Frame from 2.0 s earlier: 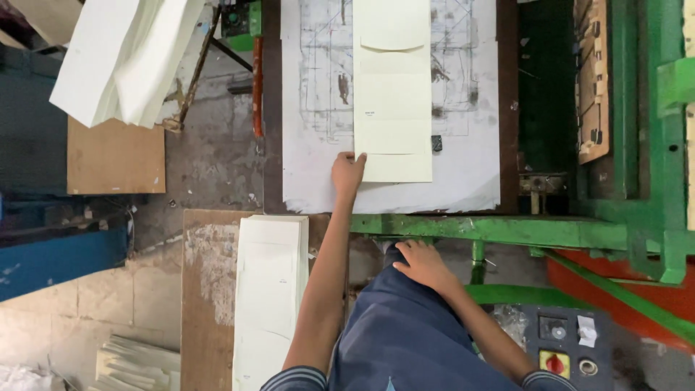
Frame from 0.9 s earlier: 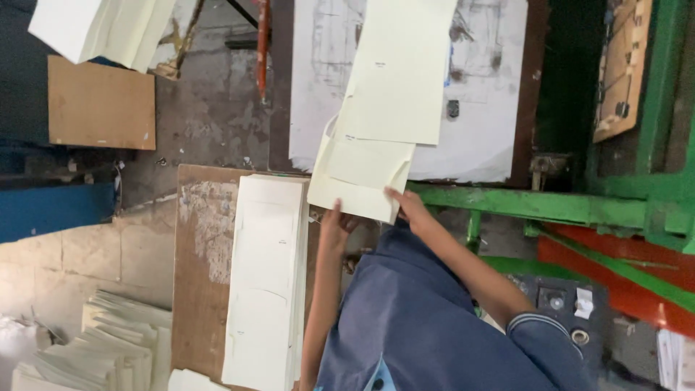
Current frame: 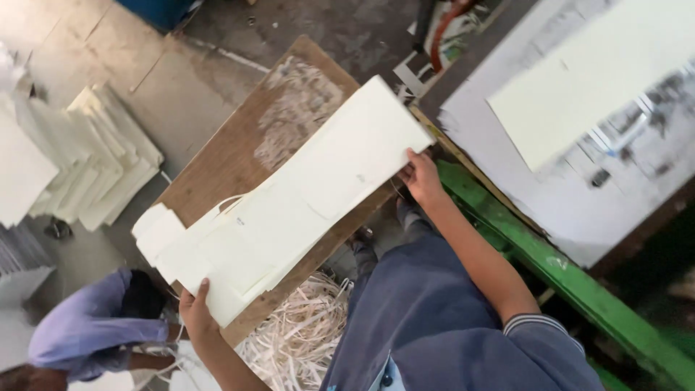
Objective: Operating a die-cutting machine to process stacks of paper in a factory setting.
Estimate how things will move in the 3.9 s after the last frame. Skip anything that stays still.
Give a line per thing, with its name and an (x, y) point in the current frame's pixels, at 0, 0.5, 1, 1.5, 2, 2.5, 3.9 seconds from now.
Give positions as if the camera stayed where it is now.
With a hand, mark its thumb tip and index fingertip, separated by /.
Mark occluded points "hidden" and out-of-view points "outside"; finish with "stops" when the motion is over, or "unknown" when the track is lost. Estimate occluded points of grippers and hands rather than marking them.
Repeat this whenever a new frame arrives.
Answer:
long cream paper sheet: (299, 201) (302, 203) (306, 196) (302, 184) (297, 197) stops
long cream paper sheet: (603, 65) (603, 65) (603, 65) (603, 65) hidden hidden (656, 84)
left hand: (208, 280)/(205, 275) (221, 277)/(216, 273) (223, 266)/(219, 267) (299, 212)/(277, 199) (317, 197)/(296, 180) (347, 235)/(342, 233) (494, 157)/(487, 156)
right hand: (412, 150)/(409, 148) (393, 151)/(395, 146) (393, 148)/(395, 147) (388, 174)/(392, 170) (409, 197)/(411, 194) (389, 216)/(390, 211) (467, 242)/(471, 230)

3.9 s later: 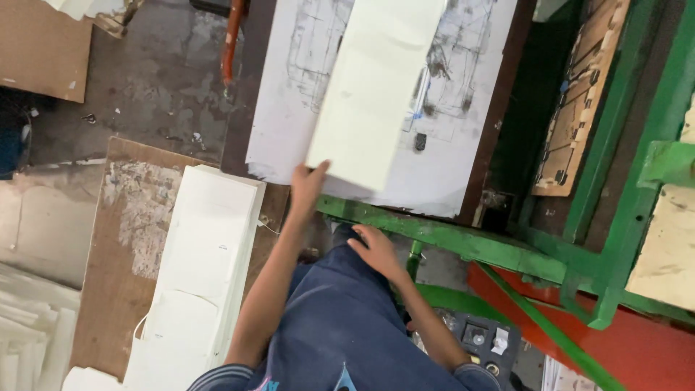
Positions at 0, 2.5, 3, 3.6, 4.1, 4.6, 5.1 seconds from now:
long cream paper sheet: (378, 60) (271, 285) stops
right hand: (351, 244)/(354, 229) (381, 247)/(396, 243) (395, 241)/(408, 240) (397, 244)/(412, 241) (395, 239)/(411, 237) stops

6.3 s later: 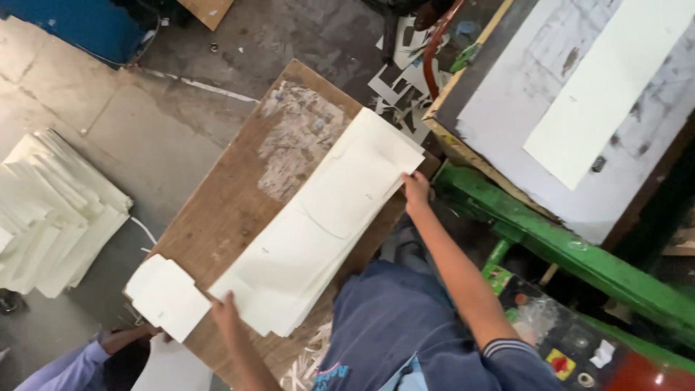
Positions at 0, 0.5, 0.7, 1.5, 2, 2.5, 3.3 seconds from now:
long cream paper sheet: (610, 76) (610, 76) (610, 76) (610, 76) (610, 76) (608, 83) (583, 100)
left hand: (227, 291)/(226, 291) (238, 295)/(229, 296) (234, 295)/(226, 301) (256, 233)/(260, 233) (594, 228)/(594, 196) (540, 154)/(523, 149) (492, 157)/(490, 154)
right hand: (403, 171)/(402, 170) (400, 162)/(404, 158) (409, 181)/(414, 175) (439, 246)/(450, 242) (448, 233)/(455, 214) (491, 245)/(497, 232) (513, 248)/(523, 232)

